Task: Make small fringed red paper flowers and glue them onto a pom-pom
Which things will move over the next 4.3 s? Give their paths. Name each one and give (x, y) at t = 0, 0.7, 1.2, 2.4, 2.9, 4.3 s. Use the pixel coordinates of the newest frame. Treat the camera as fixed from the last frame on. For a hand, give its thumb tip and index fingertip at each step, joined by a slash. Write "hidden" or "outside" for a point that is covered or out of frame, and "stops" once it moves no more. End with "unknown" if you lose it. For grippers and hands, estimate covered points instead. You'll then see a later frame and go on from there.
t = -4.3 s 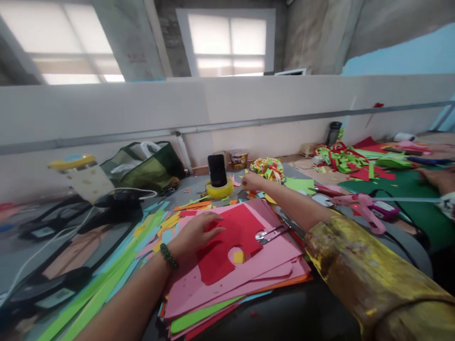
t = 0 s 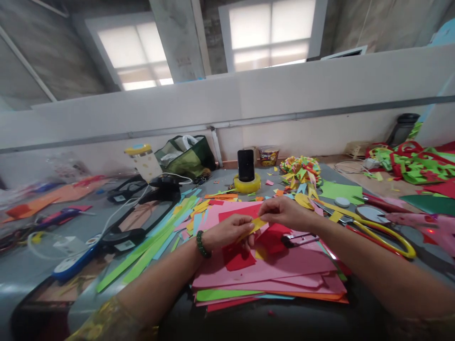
yellow notched paper strip: (257, 225) (262, 217) stops
orange paper strip: hidden hidden (211, 197) (217, 150) (250, 199) (255, 201)
left hand: (263, 225)/(252, 235) (234, 199)/(230, 205) (216, 195)/(216, 201) (221, 154)/(223, 155) (246, 189)/(248, 188) (265, 199)/(260, 206)
right hand: (258, 220)/(261, 222) (267, 206)/(270, 212) (273, 197)/(268, 198) (272, 191)/(266, 194) (261, 207)/(245, 201) (262, 204)/(269, 213)

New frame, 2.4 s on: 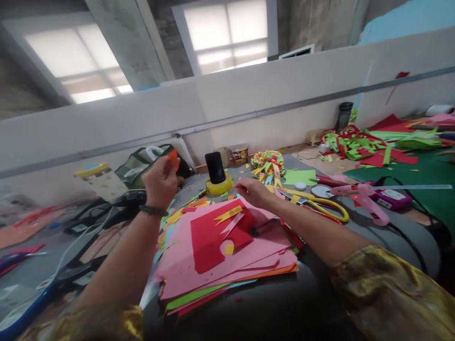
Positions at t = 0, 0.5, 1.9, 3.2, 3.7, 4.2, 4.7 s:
orange paper strip: (173, 159) (214, 200) (217, 202) (221, 198) (213, 209) (216, 212) (218, 209)
left hand: (177, 163)/(182, 163) (211, 191)/(212, 191) (225, 198)/(224, 205) (212, 203)/(209, 207) (214, 203)/(219, 210) (218, 215)/(216, 218) (218, 214)/(215, 221)
right hand: (237, 188)/(234, 192) (226, 206)/(210, 204) (220, 204)/(232, 211) (232, 195)/(233, 194) (229, 200)/(225, 195) (230, 210)/(223, 200) (229, 208)/(228, 205)

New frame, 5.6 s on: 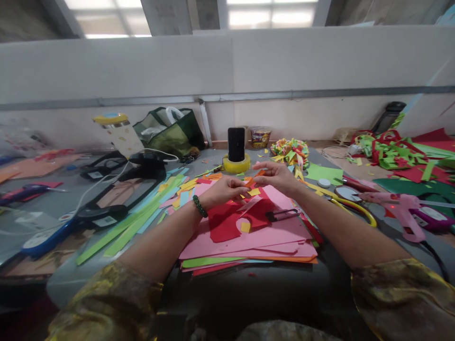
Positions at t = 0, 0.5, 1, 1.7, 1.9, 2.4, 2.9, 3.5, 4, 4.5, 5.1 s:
orange paper strip: (251, 179) (251, 177) (249, 181) (256, 177) (255, 177) (257, 175) (253, 173) (246, 177) (230, 172) (229, 167) (230, 167)
left hand: (255, 192)/(251, 197) (254, 190)/(254, 193) (255, 188)/(254, 193) (254, 189)/(249, 194) (252, 189)/(249, 193) (254, 189)/(247, 193) (240, 165)/(241, 176) (237, 178)/(231, 179) (244, 167)/(244, 176) (252, 177)/(246, 178) (253, 180)/(248, 184)
right hand: (252, 181)/(251, 171) (249, 182)/(253, 177) (250, 178)/(255, 178) (257, 168)/(264, 168) (257, 169)/(264, 169) (263, 165)/(269, 163) (270, 157)/(277, 158) (258, 179)/(263, 171) (258, 177)/(253, 182) (249, 178)/(255, 174) (245, 187)/(251, 181)

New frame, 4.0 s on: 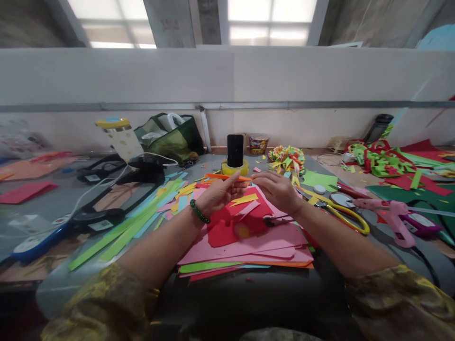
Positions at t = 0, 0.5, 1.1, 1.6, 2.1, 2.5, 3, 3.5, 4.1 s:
left hand: (243, 173)/(242, 181) (250, 182)/(244, 184) (252, 186)/(247, 189) (252, 185)/(244, 192) (252, 187)/(247, 194) (249, 181)/(242, 190) (227, 162)/(219, 171) (239, 172)/(237, 176) (241, 175)/(235, 183)
right hand: (256, 182)/(252, 187) (248, 183)/(253, 180) (244, 193)/(249, 187) (243, 192)/(249, 187) (243, 195)/(247, 188) stops

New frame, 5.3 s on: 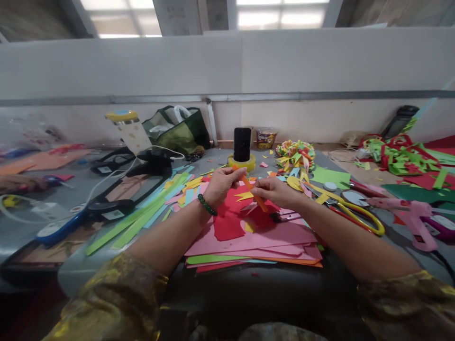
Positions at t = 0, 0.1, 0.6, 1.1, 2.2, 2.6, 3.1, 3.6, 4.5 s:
orange paper strip: (252, 190) (251, 188) (253, 184) (240, 171) (238, 171) (235, 172) stops
left hand: (253, 168)/(243, 179) (252, 167)/(242, 179) (256, 168)/(248, 175) (248, 164)/(242, 171) (256, 183)/(252, 183) (253, 186)/(254, 177) (255, 174)/(246, 180) (257, 181)/(251, 182) (256, 177)/(254, 180)
right hand: (247, 191)/(258, 198) (247, 190)/(259, 197) (250, 187)/(259, 195) (249, 188)/(258, 194) (255, 181)/(254, 182) (258, 184)/(256, 178) (253, 175)/(257, 186) (255, 179)/(258, 185) (253, 181)/(259, 187)

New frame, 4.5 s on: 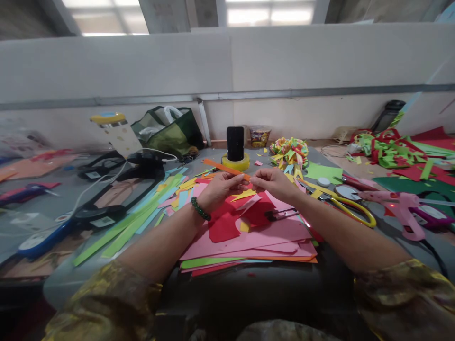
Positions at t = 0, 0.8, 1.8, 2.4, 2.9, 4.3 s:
orange paper strip: (227, 170) (232, 170) (236, 172) (240, 175) stops
large scissors with red and yellow handles: (334, 198) (329, 203) hidden (307, 233) stops
left hand: (249, 176)/(248, 179) (251, 177)/(248, 178) (255, 178)/(250, 181) (260, 185)/(258, 187) (263, 188)/(259, 191) (264, 187)/(260, 191)
right hand: (246, 180)/(253, 186) (351, 217)/(344, 207) unknown

